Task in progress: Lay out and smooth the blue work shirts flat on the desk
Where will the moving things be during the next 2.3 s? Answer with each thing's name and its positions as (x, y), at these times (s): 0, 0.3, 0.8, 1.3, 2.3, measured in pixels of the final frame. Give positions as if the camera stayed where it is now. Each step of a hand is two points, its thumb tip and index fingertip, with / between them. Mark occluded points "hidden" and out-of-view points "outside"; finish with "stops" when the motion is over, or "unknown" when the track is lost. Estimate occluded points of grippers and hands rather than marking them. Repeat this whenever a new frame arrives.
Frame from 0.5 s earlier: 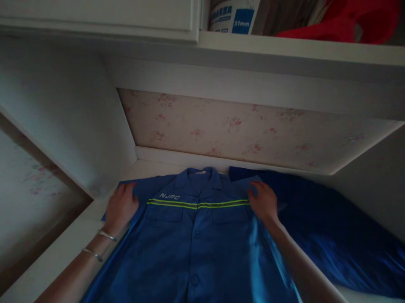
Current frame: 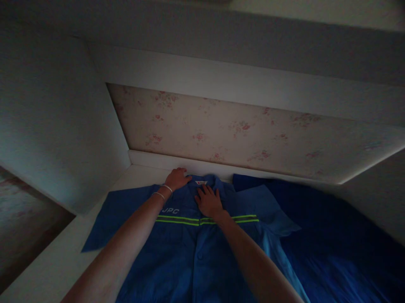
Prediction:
light blue work shirt with two thin yellow stripes: (199, 252) (197, 251) (196, 258) (195, 269) (195, 285)
left hand: (190, 176)/(187, 172) (191, 174)/(188, 172) (148, 195)/(147, 189) (129, 207)/(126, 197) (99, 225)/(93, 224)
right hand: (196, 195)/(197, 188) (195, 197)/(195, 189) (253, 191)/(255, 185) (286, 199)/(286, 198) (285, 215)/(285, 218)

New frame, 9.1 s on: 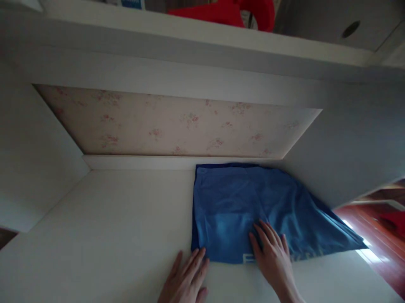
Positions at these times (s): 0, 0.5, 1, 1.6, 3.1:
light blue work shirt with two thin yellow stripes: (263, 215) (263, 215) (263, 215) (252, 213) (164, 277)
right hand: (251, 238)/(250, 226) (216, 275)/(207, 261) (250, 251)/(243, 244) (299, 195)/(297, 194) (216, 226)/(216, 206)

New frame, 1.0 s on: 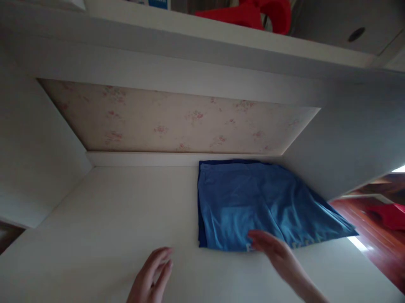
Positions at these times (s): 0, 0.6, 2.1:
light blue work shirt with two thin yellow stripes: (263, 206) (254, 206) (176, 266)
left hand: (167, 264)/(171, 251) (207, 196)/(205, 200) (108, 216)/(115, 214)
right hand: (255, 239)/(248, 234) (297, 189)/(295, 188) (222, 217)/(222, 200)

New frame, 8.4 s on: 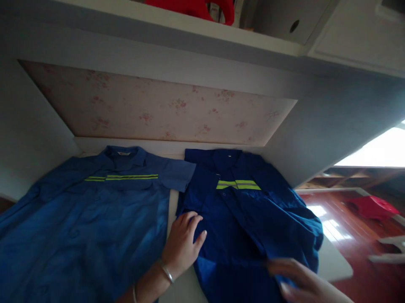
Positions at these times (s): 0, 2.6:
left hand: (203, 232)/(203, 220) outside/(7, 235)

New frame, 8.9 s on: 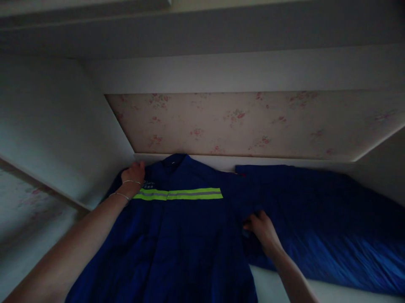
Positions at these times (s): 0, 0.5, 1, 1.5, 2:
dark blue work shirt with wide reflective stripe: (168, 240) (154, 238) stops
plain dark blue work garment: (323, 227) (323, 227) (348, 231) (344, 229) (358, 266)
left hand: (142, 171)/(143, 168) (218, 271)/(219, 246) (220, 283)/(227, 261) outside/(252, 281) outside/(330, 264)
right hand: (248, 216)/(247, 214) (249, 253)/(236, 247) (271, 177)/(269, 167) (299, 182)/(298, 181) outside

